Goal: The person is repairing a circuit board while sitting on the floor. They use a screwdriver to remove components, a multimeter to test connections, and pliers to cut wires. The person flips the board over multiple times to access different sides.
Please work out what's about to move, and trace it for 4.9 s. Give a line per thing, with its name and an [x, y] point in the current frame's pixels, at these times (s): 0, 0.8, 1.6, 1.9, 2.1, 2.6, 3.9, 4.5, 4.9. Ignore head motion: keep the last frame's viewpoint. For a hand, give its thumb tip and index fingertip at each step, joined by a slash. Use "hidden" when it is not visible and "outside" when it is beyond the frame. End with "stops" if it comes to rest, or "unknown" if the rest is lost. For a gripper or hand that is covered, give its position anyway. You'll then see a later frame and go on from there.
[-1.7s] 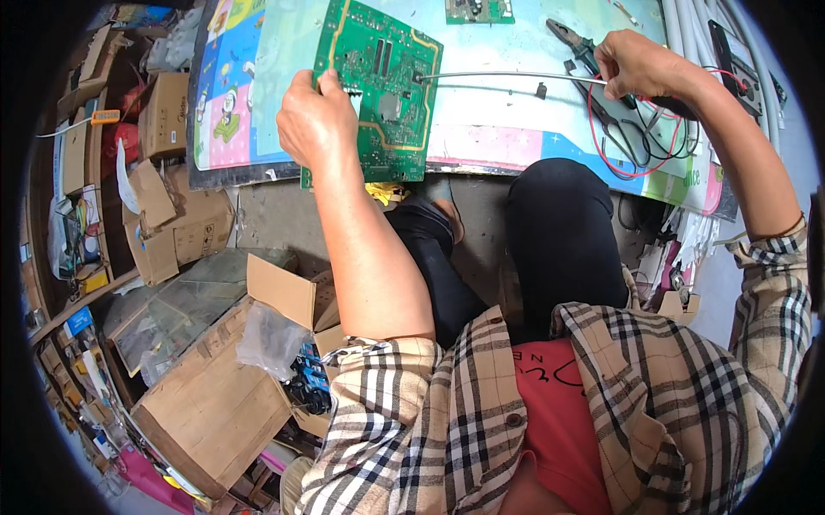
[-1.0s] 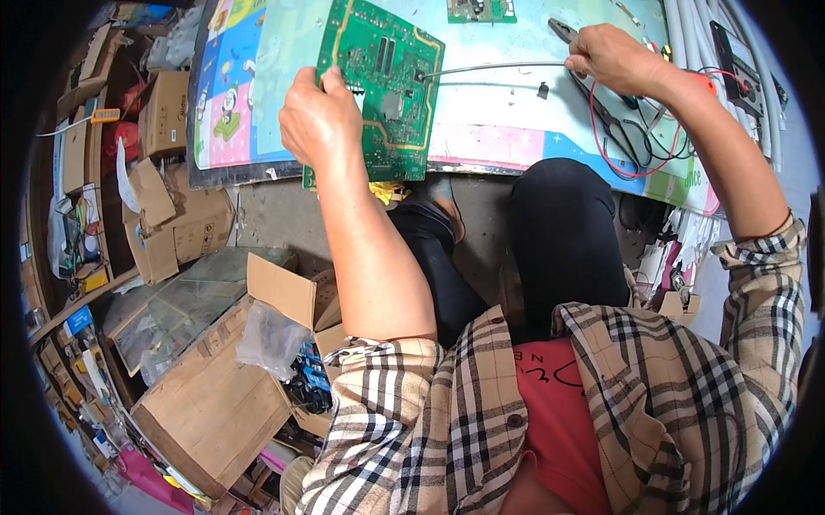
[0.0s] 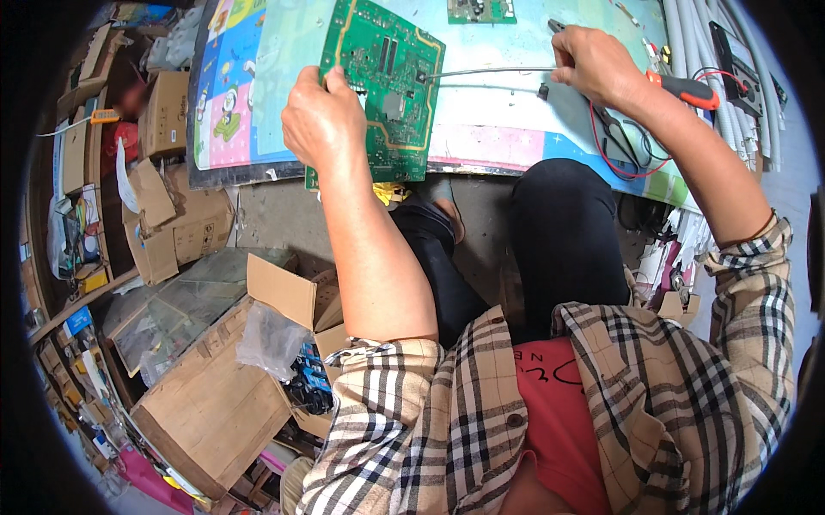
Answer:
long screwdriver with orange and black handle: [589, 72] [584, 84] [582, 87] [582, 87] [583, 87] [582, 86] [582, 87] [587, 95] [625, 129]
left hand: [341, 72]/[317, 75] [342, 69]/[320, 72] [338, 67]/[322, 75] [337, 68]/[321, 73] [336, 66]/[320, 72] [341, 66]/[316, 68] [339, 63]/[324, 69] [349, 65]/[333, 66] [350, 66]/[336, 64]
right hand: [556, 71]/[575, 66] [560, 83]/[581, 79] [560, 89]/[583, 85] [560, 90]/[584, 85] [560, 88]/[583, 85] [551, 89]/[573, 93] [526, 80]/[542, 80] [559, 91]/[576, 99] [584, 113]/[598, 123]

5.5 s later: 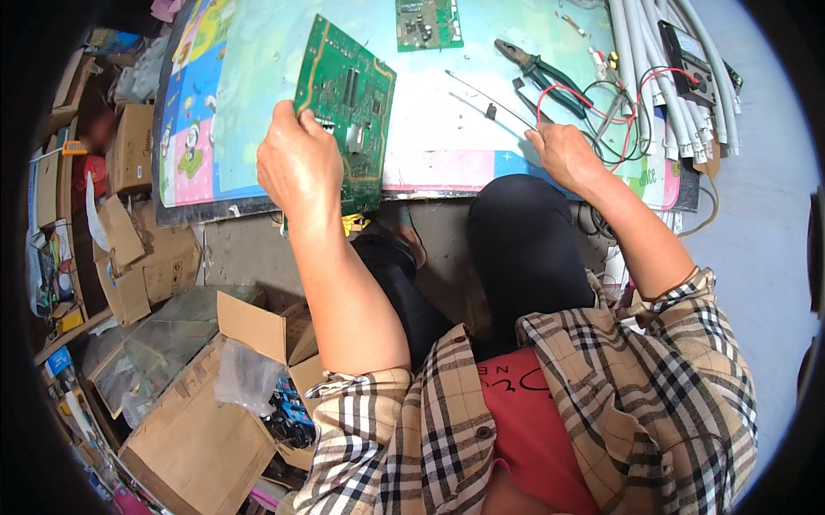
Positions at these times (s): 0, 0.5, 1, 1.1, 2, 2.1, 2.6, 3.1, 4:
large green and yellow circuit board: [346, 118] [352, 111] [349, 84] [354, 56] [382, 109] [388, 115] [394, 121] [380, 123] [383, 116]
long screwdriver with orange and black handle: [554, 144] [612, 97] [563, 79] [546, 75] [635, 118] [602, 108] [533, 193] [530, 210] [510, 220]
left hand: [306, 114]/[295, 113] [297, 116]/[305, 114] [303, 104]/[294, 103] [317, 85]/[306, 79] [391, 148]/[394, 134] [401, 149]/[403, 141] [425, 168]/[420, 156] [410, 150]/[372, 133] [325, 165]/[334, 175]
right hand: [530, 132]/[542, 143] [619, 68]/[593, 89] [525, 139]/[530, 130] [526, 135]/[529, 122] [634, 164]/[631, 138] [607, 166]/[607, 138] [551, 237]/[545, 216] [561, 260]/[561, 241] [543, 258]/[543, 244]

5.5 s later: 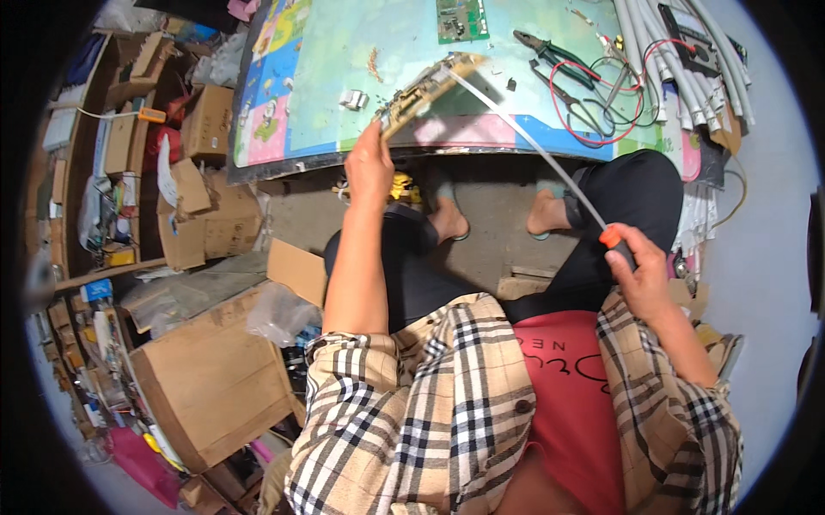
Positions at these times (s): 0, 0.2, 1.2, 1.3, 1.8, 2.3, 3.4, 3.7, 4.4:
large green and yellow circuit board: [420, 97] [382, 80] [378, 107] [378, 107] [382, 103] [383, 101] [397, 100] [393, 100] [404, 84]
long screwdriver with orange and black handle: [577, 193] [576, 186] [512, 211] [508, 209] [503, 199] [506, 199] [524, 181] [527, 163] [563, 114]
left hand: [380, 140]/[377, 123] [329, 105]/[324, 101] [333, 140]/[340, 140] [333, 140]/[340, 140] [334, 135]/[340, 133] [336, 135]/[343, 133] [349, 131]/[355, 132] [348, 133]/[352, 132] [379, 125]/[376, 117]
right hand: [611, 255]/[612, 232] [612, 249]/[612, 226] [571, 256]/[561, 218] [568, 255]/[558, 220] [566, 246]/[556, 212] [568, 248]/[558, 214] [586, 218]/[573, 182] [634, 153]/[608, 165] [658, 117]/[647, 110]

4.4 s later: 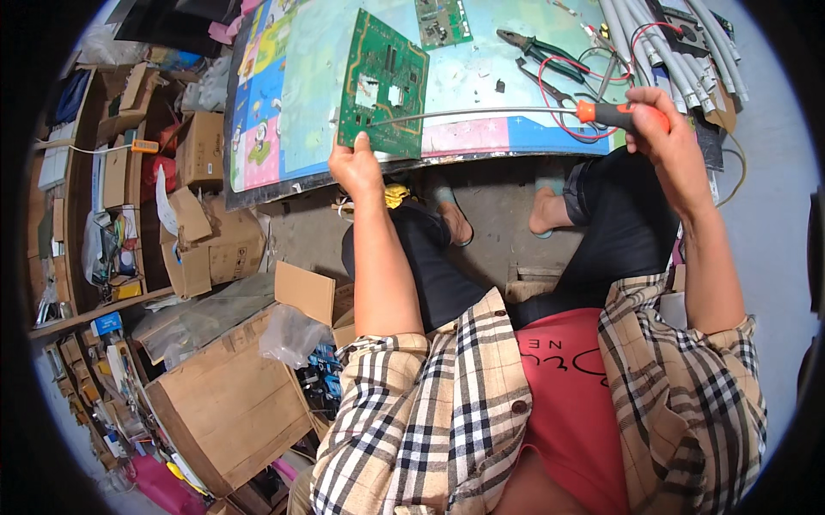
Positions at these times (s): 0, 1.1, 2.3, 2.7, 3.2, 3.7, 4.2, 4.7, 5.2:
left hand: [362, 133]/[358, 125] [379, 130]/[367, 113] [378, 136]/[363, 116] [379, 135]/[363, 116] [379, 135]/[363, 118] [376, 135]/[363, 122] [374, 130]/[363, 119] stops
right hand: [638, 107]/[627, 99] [653, 84]/[631, 80] [653, 93]/[632, 99] [648, 90]/[627, 84] [653, 83]/[634, 74] [637, 111]/[623, 117] [646, 119]/[637, 107] stops

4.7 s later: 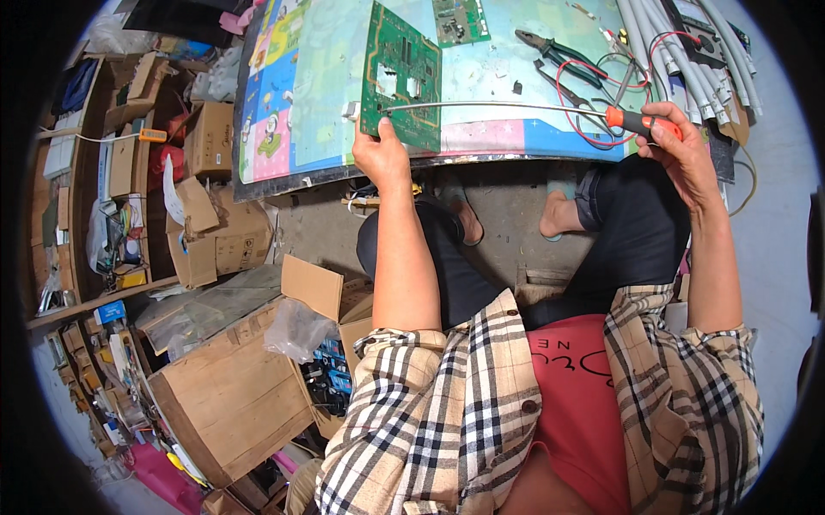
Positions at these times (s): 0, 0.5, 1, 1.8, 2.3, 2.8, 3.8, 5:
right hand: [654, 123]/[644, 111] [652, 126]/[641, 114] [653, 121]/[641, 124] [652, 135]/[643, 139] [657, 101]/[655, 137] [658, 96]/[661, 130] [659, 96]/[642, 82] [663, 91]/[643, 73]

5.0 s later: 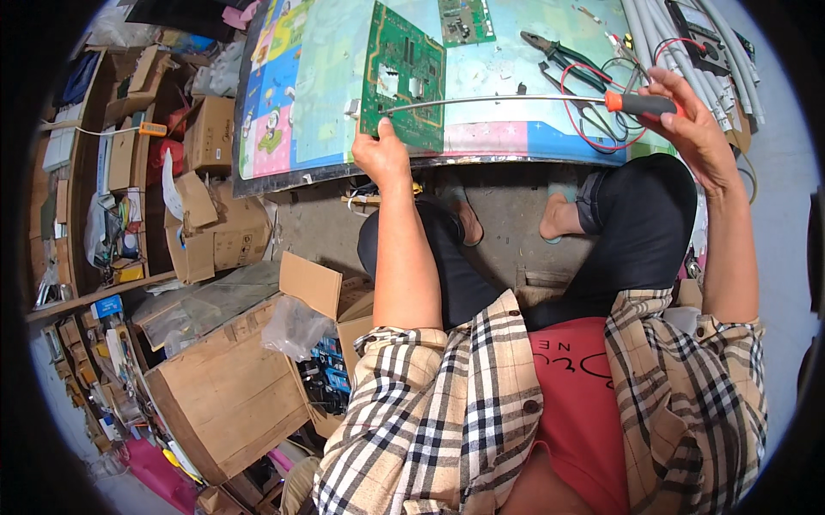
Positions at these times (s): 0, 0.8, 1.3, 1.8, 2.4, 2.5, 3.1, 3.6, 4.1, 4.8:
long screwdriver with orange and black handle: [565, 97] [562, 116] [560, 110] [556, 103] [553, 105] [554, 108] [555, 114] [556, 114] [559, 117] [606, 89]
right hand: [668, 97]/[648, 78] [588, 119]/[589, 136] [569, 114]/[584, 122] [554, 106]/[573, 110] [545, 106]/[558, 104] [547, 112]/[557, 108] [545, 118]/[555, 115] [544, 116]/[552, 111] [532, 117]/[552, 118] [583, 85]/[591, 82]

